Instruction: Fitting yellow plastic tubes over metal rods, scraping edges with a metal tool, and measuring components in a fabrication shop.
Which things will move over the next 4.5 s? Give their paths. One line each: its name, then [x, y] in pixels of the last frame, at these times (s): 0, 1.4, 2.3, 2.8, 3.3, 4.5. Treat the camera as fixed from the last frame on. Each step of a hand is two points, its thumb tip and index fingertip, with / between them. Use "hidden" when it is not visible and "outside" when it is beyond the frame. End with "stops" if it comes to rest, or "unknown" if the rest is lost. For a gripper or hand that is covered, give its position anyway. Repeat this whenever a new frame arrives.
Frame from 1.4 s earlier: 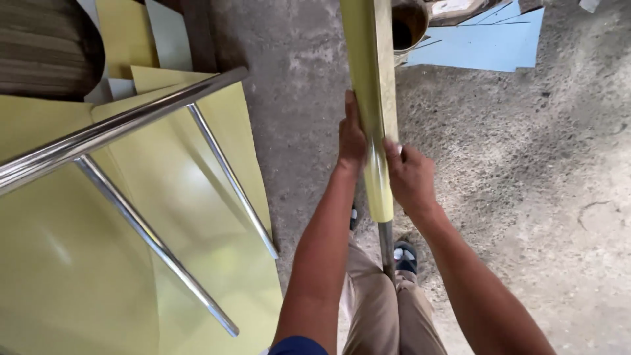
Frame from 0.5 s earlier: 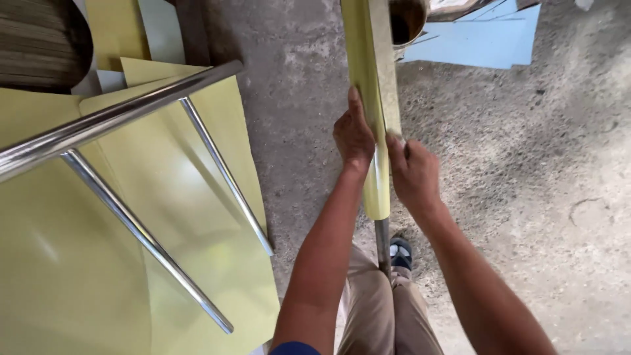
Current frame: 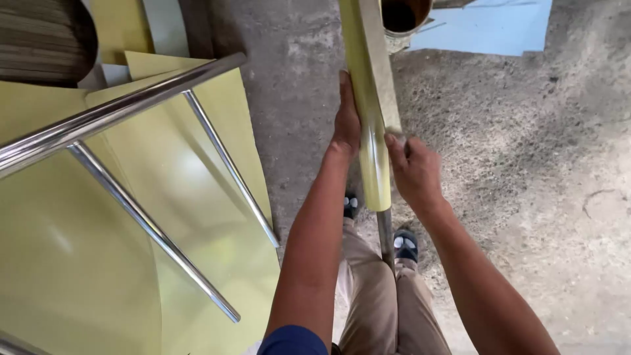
yellow rolled tube: [364, 84] [360, 93] [355, 73] [362, 73] [364, 75] [359, 85]
flat metal bar tool with black handle: [381, 69] [380, 176] [378, 79] [471, 34] [398, 63] [393, 129]
left hand: [338, 76]/[374, 78] [335, 71]/[382, 92] [330, 82]/[366, 81] [336, 88]/[373, 107] [340, 92]/[368, 106] [331, 84]/[352, 83]
right hand: [387, 139]/[399, 156] [383, 222]/[391, 233] [386, 149]/[392, 164] [408, 88]/[404, 111] [388, 134]/[390, 145] [386, 197]/[391, 207]

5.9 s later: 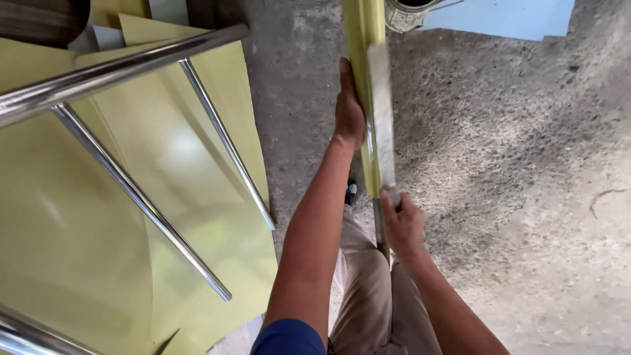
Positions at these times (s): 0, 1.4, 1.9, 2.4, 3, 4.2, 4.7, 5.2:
yellow rolled tube: [364, 69] [376, 60] [371, 67] [370, 68] [365, 71] [368, 59] [356, 71] [358, 68]
flat metal bar tool with black handle: [384, 133] hidden [520, 194] [388, 145] [378, 168] [386, 156] [390, 165] [477, 207]
left hand: [340, 69]/[374, 67] [355, 66]/[376, 104] [346, 64]/[384, 88] [344, 63]/[374, 69] [334, 63]/[341, 46] [330, 48]/[357, 38] [328, 64]/[361, 62] [326, 65]/[365, 76]
right hand: [383, 194]/[386, 207] [410, 108]/[410, 127] [406, 171]/[399, 178] [390, 196]/[394, 209] [379, 207]/[381, 214] [379, 212]/[382, 215] [387, 209]/[392, 222] [389, 198]/[390, 204]

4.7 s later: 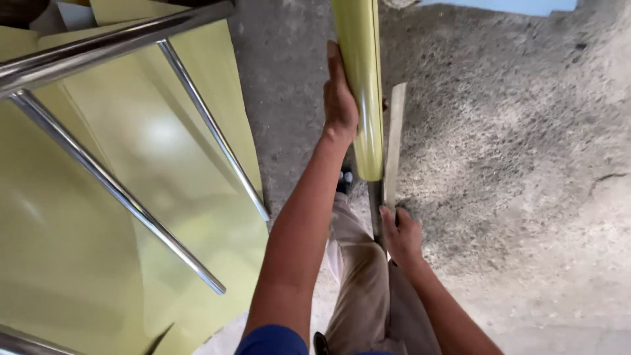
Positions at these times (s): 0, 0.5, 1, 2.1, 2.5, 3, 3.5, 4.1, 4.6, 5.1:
yellow rolled tube: [361, 59] [363, 55] [360, 35] [361, 61] [372, 65] [370, 54] [359, 41] [364, 27] [365, 21] [375, 31]
flat metal bar tool with black handle: [393, 158] [482, 205] [383, 81] [519, 173] [505, 189] [492, 205] [379, 103] [421, 97] [467, 91] [389, 72]
left hand: [331, 52]/[367, 49] [329, 52]/[370, 63] [335, 53]/[356, 48] [335, 45]/[376, 65] [336, 40]/[349, 34] [337, 42]/[383, 68] [329, 52]/[372, 73] [336, 59]/[366, 83] [335, 69]/[371, 93] [350, 63]/[380, 76]
right hand: [389, 203]/[394, 216] [391, 193]/[392, 199] [376, 150]/[380, 157] [424, 179]/[416, 194] [381, 207]/[385, 212] [394, 199]/[391, 208] [371, 161]/[376, 173] [383, 137]/[382, 142] [408, 144]/[399, 152] [382, 136]/[383, 135]

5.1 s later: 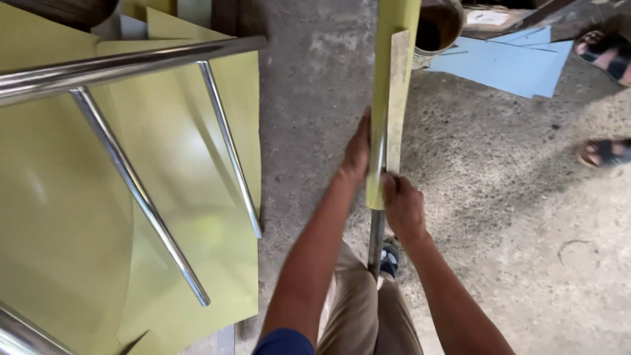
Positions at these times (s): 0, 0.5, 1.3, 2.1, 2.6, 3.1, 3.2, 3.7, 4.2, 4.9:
yellow rolled tube: [385, 84] [385, 81] [378, 90] [379, 72] outside outside outside hidden hidden hidden
flat metal bar tool with black handle: [395, 118] [407, 96] [396, 149] [432, 137] [437, 195] [460, 176] [461, 170] [582, 88] outside hidden
left hand: [362, 108]/[386, 120] [359, 112]/[375, 137] [355, 100]/[385, 119] [392, 119]/[387, 122] unknown
right hand: [388, 173]/[387, 173] [397, 166]/[395, 180] [389, 205]/[390, 212] [398, 186]/[401, 199] [386, 213]/[403, 220] [406, 204]/[419, 211] [408, 202]/[424, 211] [569, 127]/[583, 151] outside unknown

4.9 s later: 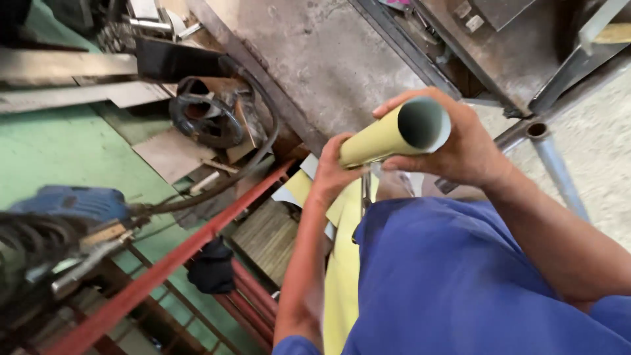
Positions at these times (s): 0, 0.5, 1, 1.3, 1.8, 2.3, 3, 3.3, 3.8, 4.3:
yellow rolled tube: [385, 136] [380, 149] [426, 145] [436, 120] [446, 144] [460, 100] [476, 126] [478, 141] [483, 131] [458, 155]
left hand: [369, 167]/[356, 135] [382, 146]/[385, 127] [418, 172]/[430, 122] [410, 139]/[428, 99] [424, 107]/[429, 102] [509, 142]/[502, 65] [490, 162]/[537, 107] [501, 164]/[537, 110] [524, 157]/[542, 92] [537, 203]/[537, 127]
right hand: [392, 165]/[388, 109] [379, 192]/[388, 142] [410, 170]/[447, 119] [438, 139]/[482, 106] [464, 190]/[484, 153] [418, 147]/[431, 97] [450, 160]/[463, 107] [449, 171]/[454, 133] [498, 141]/[458, 100] [427, 134]/[421, 116]

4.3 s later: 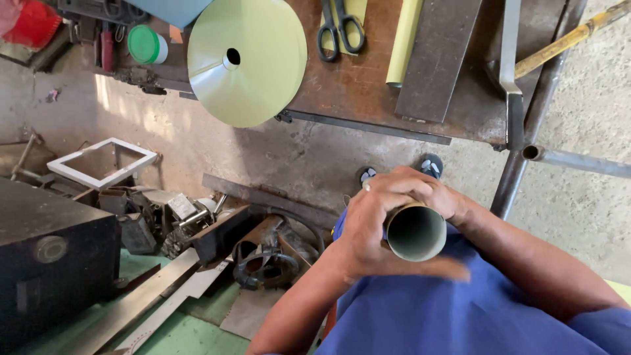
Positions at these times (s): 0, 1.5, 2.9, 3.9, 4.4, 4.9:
yellow rolled tube: [411, 227] [412, 223] [302, 143] outside outside outside
left hand: [453, 274]/[412, 202] [461, 267]/[434, 208] [254, 104]/[273, 101] outside outside outside
right hand: [402, 203]/[388, 191] [392, 188]/[380, 192] [418, 240]/[400, 214] [432, 77]/[464, 43] outside outside

